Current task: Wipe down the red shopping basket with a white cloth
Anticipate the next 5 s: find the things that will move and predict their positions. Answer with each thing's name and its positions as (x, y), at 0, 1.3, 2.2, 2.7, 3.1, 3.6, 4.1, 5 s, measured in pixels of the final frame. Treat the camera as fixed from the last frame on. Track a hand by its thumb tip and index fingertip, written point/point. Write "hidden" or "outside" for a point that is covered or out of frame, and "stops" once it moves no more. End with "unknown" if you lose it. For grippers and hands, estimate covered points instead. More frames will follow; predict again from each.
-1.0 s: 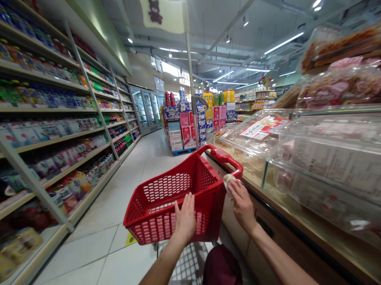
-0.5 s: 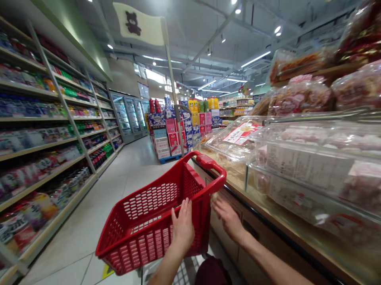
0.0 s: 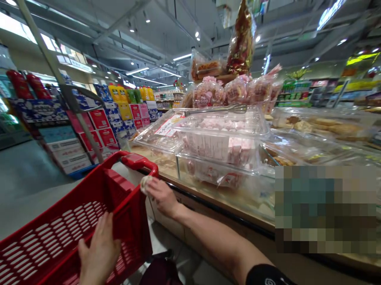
white cloth: (145, 184) (128, 199) (73, 284) outside outside hidden outside outside
left hand: (109, 235)/(107, 213) outside outside/(69, 278) outside outside unknown
right hand: (152, 190)/(145, 186) (140, 206)/(122, 207) (102, 239)/(97, 233) (90, 255)/(90, 252) (87, 261)/(88, 254) (85, 270)/(90, 257) (83, 269)/(86, 259) (99, 250)/(99, 248)

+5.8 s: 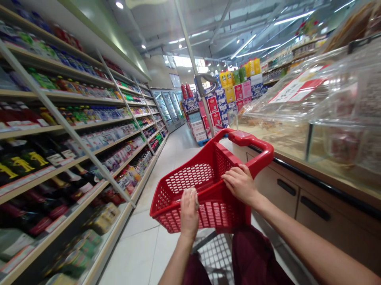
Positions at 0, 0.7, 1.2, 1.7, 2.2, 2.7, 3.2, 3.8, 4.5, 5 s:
white cloth: (191, 195) (182, 199) (211, 186) (232, 165) (237, 171) (237, 155) (255, 139) (254, 141) (239, 197) (224, 181)
left hand: (189, 203)/(191, 191) (189, 202)/(191, 190) (203, 191)/(210, 182) (203, 201)/(200, 187) (200, 205)/(199, 190) (199, 205)/(198, 190) (198, 205)/(197, 190) stops
right hand: (226, 178)/(223, 178) (227, 177)/(224, 178) (210, 203)/(209, 182) (231, 175)/(224, 172) (238, 168)/(236, 159) (241, 163)/(237, 166) (258, 138)/(254, 138) (255, 164)/(246, 155) (248, 200)/(234, 193) (230, 191)/(220, 184)

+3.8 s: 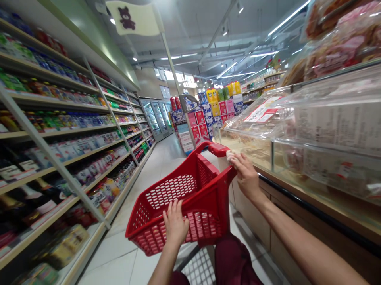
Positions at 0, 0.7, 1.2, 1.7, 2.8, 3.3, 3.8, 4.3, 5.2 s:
white cloth: (230, 157) (221, 210) (206, 194) (220, 164) (215, 168) (225, 154) (218, 168) (204, 181) (188, 194)
left hand: (181, 221)/(180, 203) (180, 219)/(180, 202) (179, 220)/(179, 202) (178, 220)/(179, 202) (178, 222)/(179, 203) (179, 222)/(180, 203) (182, 222)/(182, 203) (183, 222)/(183, 202) (194, 205)/(196, 195)
right hand: (232, 177)/(224, 169) (228, 212)/(216, 206) (211, 204)/(203, 197) (221, 166)/(214, 164) (221, 172)/(215, 172) (226, 160)/(219, 160) (220, 176)/(212, 170) (212, 186)/(202, 180) (200, 197)/(195, 191)

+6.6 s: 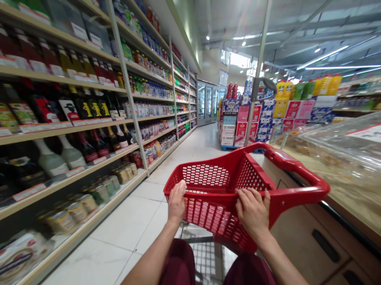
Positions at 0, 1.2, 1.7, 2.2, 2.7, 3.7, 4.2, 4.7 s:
white cloth: (182, 186) (173, 185) (188, 185) (211, 184) (196, 185) (205, 185) (213, 186) (182, 183)
left hand: (183, 195)/(188, 184) (176, 196)/(181, 183) (184, 197)/(191, 185) (203, 198)/(212, 187) (196, 196)/(205, 184) (200, 199)/(209, 184) (203, 200)/(213, 189) (180, 197)/(187, 184)
right hand: (240, 197)/(237, 189) (240, 199)/(236, 190) (242, 199)/(240, 190) (260, 191)/(259, 184) (259, 193)/(257, 184) stops

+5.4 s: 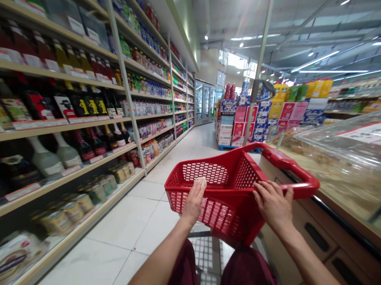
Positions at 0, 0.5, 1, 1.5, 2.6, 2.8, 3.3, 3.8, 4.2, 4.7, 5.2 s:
white cloth: (201, 183) (184, 183) (204, 183) (229, 185) (175, 186) (203, 186) (221, 185) (214, 187) (248, 180) (249, 182) (292, 168)
left hand: (192, 196)/(201, 184) (188, 195)/(196, 181) (201, 197)/(209, 182) (221, 199)/(232, 186) (178, 197)/(185, 185) (194, 200)/(203, 188) (219, 201)/(226, 186) (201, 207)/(206, 190) (206, 206)/(209, 189) stops
right hand: (255, 191)/(254, 184) (255, 191)/(254, 184) (255, 190)/(254, 184) (256, 191)/(254, 184) (254, 192)/(253, 185) (253, 192)/(253, 185) (243, 196)/(239, 186) (213, 194)/(209, 188) (254, 192)/(244, 184) (263, 191)/(252, 183) (301, 175)/(287, 170)

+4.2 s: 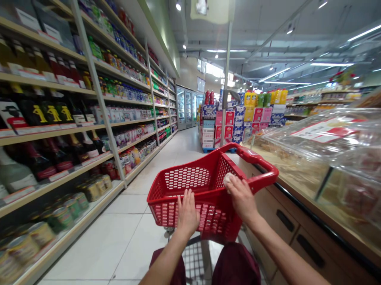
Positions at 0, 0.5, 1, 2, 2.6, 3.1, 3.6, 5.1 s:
white cloth: (228, 180) (229, 181) (262, 165) (233, 225) (222, 186) (192, 214) (161, 229) (213, 213)
left hand: (192, 211)/(194, 193) (193, 211)/(197, 193) (191, 209)/(195, 193) (191, 213)/(197, 192) (189, 214)/(196, 192) (160, 215)/(168, 196) (142, 220)/(152, 202) (185, 214)/(196, 194)
right hand: (234, 190)/(225, 183) (240, 188)/(231, 182) (269, 170)/(258, 167) (246, 228)/(234, 214) (232, 205)/(223, 194) (196, 218)/(189, 214) (162, 231)/(157, 228) (219, 217)/(210, 210)

